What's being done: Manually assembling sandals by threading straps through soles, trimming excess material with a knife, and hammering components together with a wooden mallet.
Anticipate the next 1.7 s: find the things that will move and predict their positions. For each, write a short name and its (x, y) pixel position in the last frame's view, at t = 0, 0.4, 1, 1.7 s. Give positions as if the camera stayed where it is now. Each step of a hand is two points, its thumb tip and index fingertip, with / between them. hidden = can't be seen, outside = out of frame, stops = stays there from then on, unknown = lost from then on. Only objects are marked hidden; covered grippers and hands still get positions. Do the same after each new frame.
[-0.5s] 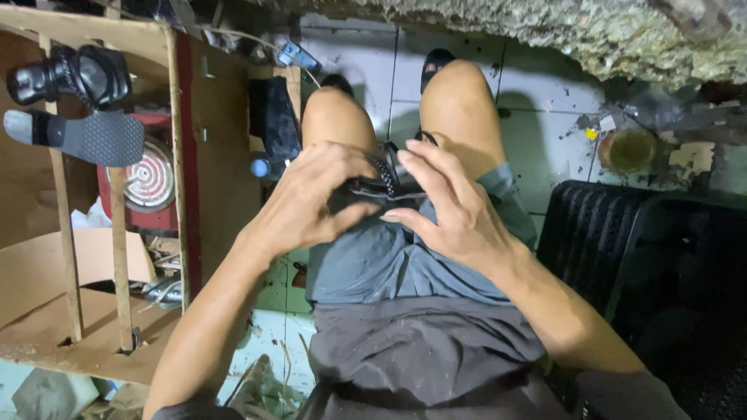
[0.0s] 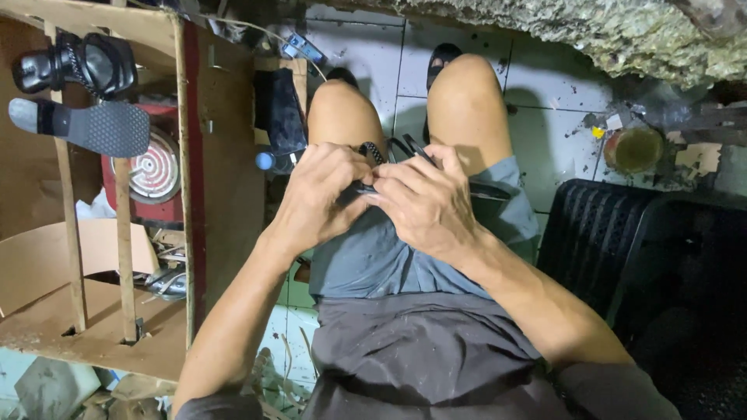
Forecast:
black strappy sandal: (403, 177) (394, 176) (407, 154) (424, 145)
left hand: (380, 197)/(372, 183) (383, 191)/(371, 176) (392, 169)/(398, 129) (448, 155)/(443, 128)
right hand: (366, 195)/(375, 187) (372, 188)/(375, 181) (428, 176)/(446, 120) (445, 157)/(457, 139)

